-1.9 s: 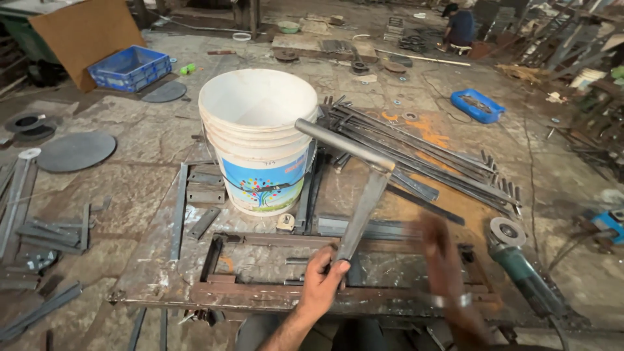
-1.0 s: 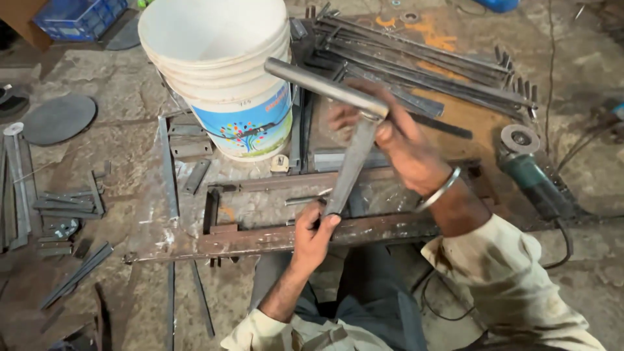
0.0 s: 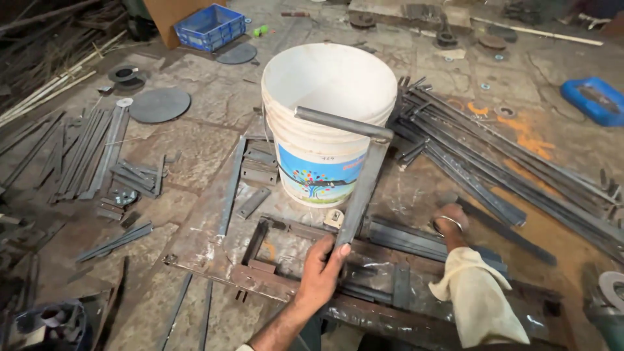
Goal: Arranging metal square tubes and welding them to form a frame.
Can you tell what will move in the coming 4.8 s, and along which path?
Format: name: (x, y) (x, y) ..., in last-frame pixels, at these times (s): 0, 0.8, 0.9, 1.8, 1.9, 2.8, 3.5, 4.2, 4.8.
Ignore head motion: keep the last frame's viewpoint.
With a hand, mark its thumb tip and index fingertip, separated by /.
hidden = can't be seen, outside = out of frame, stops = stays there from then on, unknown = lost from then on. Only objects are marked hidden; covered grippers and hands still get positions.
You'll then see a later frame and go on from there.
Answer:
L-shaped welded flat bar with round rod: (361, 195) (394, 224) (402, 229) (421, 244) (422, 244) (415, 253) (429, 250) stops
steel try square: (499, 228) (501, 169) (457, 137) (397, 157) (398, 163) (391, 175) (356, 189) (341, 181) (341, 177)
left hand: (345, 247)/(337, 258) (366, 276)/(358, 286) (369, 281)/(357, 288) (379, 289)/(370, 287) (379, 290)/(371, 286) (378, 293)/(368, 289) (385, 294)/(374, 288) stops
right hand: (429, 192)/(443, 201) (521, 262)/(523, 241) (509, 253)/(506, 233) (478, 250)/(470, 241) (475, 252)/(468, 240) (473, 253)/(463, 241) (474, 244)/(480, 231) (475, 243)/(476, 232) (476, 242)/(473, 231)

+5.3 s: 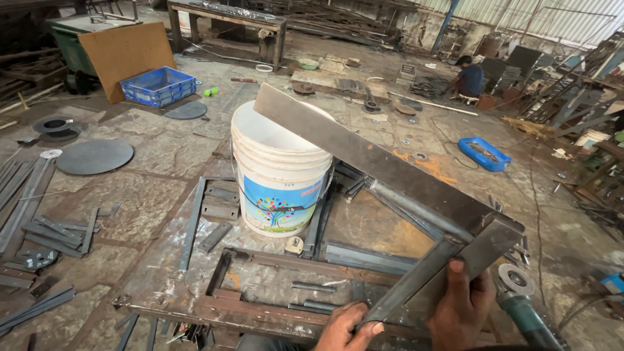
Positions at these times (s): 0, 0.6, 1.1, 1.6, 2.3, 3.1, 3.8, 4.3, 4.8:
L-shaped welded flat bar with round rod: (414, 278) (393, 261) (350, 220) (363, 229) (389, 256) (387, 258) (383, 263) (370, 261) (369, 262)
steel try square: (402, 177) (489, 177) (534, 208) (548, 286) (539, 272) (543, 273) (550, 285) (550, 288) (557, 296)
left hand: (381, 327)/(369, 325) (358, 308)/(351, 292) (337, 256)/(332, 265) (353, 272)/(350, 281) (374, 298)/(362, 301) (373, 302)/(369, 305) (369, 304)/(372, 302) (362, 305)/(368, 302) (363, 306)/(370, 302)
right hand: (458, 260)/(454, 251) (506, 272)/(503, 266) (559, 321)/(512, 276) (457, 268)/(455, 251) (416, 256)/(423, 243) (411, 260)/(417, 246) (409, 263)/(416, 251) (401, 261)/(410, 245) (402, 266)/(409, 252)

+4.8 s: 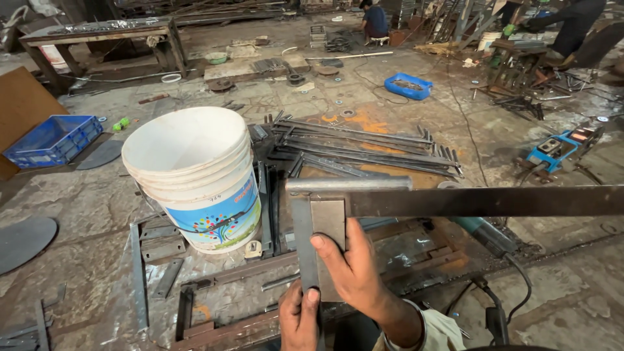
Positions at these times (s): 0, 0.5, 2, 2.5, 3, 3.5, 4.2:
L-shaped welded flat bar with round rod: (304, 246) (301, 248) (159, 265) (224, 243) (298, 180) (341, 155) (312, 139)
steel try square: (439, 202) (435, 203) (306, 213) (318, 213) stops
left hand: (313, 289)/(320, 280) (311, 291)/(318, 281) (190, 303)/(197, 306) (230, 288)/(232, 295) (315, 237)/(316, 233) (276, 294)/(265, 282) (287, 312)/(267, 298)
right hand: (318, 240)/(321, 224) (314, 240)/(320, 227) (341, 233)/(329, 225) (347, 214)/(338, 214) (327, 280)/(325, 264) (367, 195)/(373, 193) (336, 168)/(344, 166)

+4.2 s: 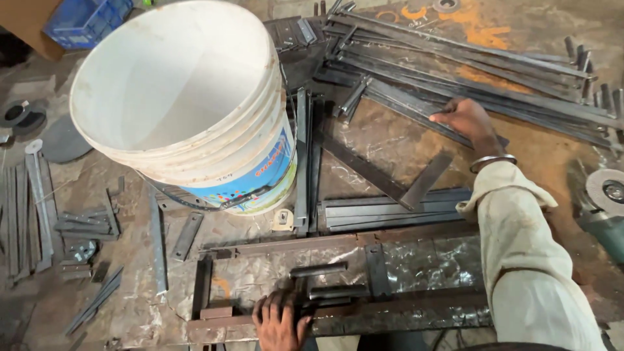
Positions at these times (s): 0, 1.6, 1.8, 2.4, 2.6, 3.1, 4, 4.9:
L-shaped welded flat bar with round rod: (414, 109) (353, 215) stops
left hand: (309, 314)/(291, 291) outside/(200, 349) outside outside outside outside (274, 295)/(265, 287) (279, 298)/(270, 292)
right hand: (432, 118)/(447, 115) outside outside unknown

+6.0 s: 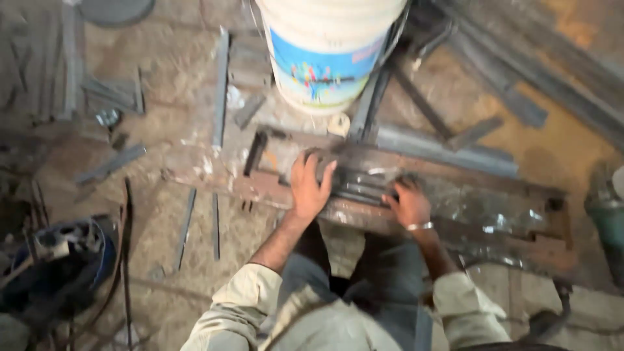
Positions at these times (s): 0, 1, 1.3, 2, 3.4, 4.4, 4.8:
white plastic bucket with blue label: (327, 47) (342, 47) (345, 48) (347, 12) (354, 13) (326, 90) (326, 90)
short round steel rod: (366, 189) (366, 189) (366, 189) (366, 189) (366, 189) (355, 221) (355, 231)
left hand: (333, 158)/(322, 148) (354, 161)/(351, 145) (355, 158)/(352, 141) (395, 32)/(373, 24) outside (351, 220)/(343, 229) (344, 224)/(343, 213)
right hand: (383, 196)/(390, 183) (387, 191)/(395, 182) (387, 190)/(395, 182) (391, 191)/(399, 183) (399, 197)/(408, 190) (377, 237)/(371, 231) (378, 246)/(361, 248)

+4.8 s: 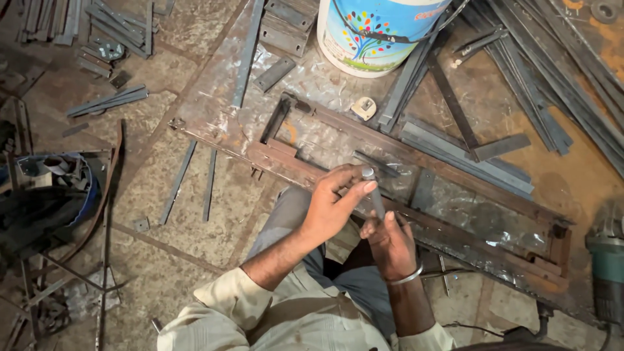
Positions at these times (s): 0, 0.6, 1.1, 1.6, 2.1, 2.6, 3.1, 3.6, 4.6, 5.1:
short round steel rod: (374, 195) (379, 204) (386, 192) (391, 197) (402, 206) (397, 205) (371, 176) (270, 101) stops
left hand: (370, 185)/(370, 174) (359, 170)/(372, 162) (357, 173)/(367, 166) (367, 190)/(370, 181) (390, 218)/(386, 207) (384, 219)/(380, 213) (362, 190)/(356, 184) (269, 116)/(260, 117) (274, 117)/(269, 115) (278, 113)/(264, 111)
right hand: (392, 214)/(374, 213) (397, 238)/(385, 239) (417, 221)/(422, 213) (436, 213)/(447, 200) (430, 201)/(436, 186) (433, 198)/(427, 183) (409, 190)/(412, 176) (396, 189)/(410, 179) (395, 189)/(405, 180) (395, 190)/(403, 181)

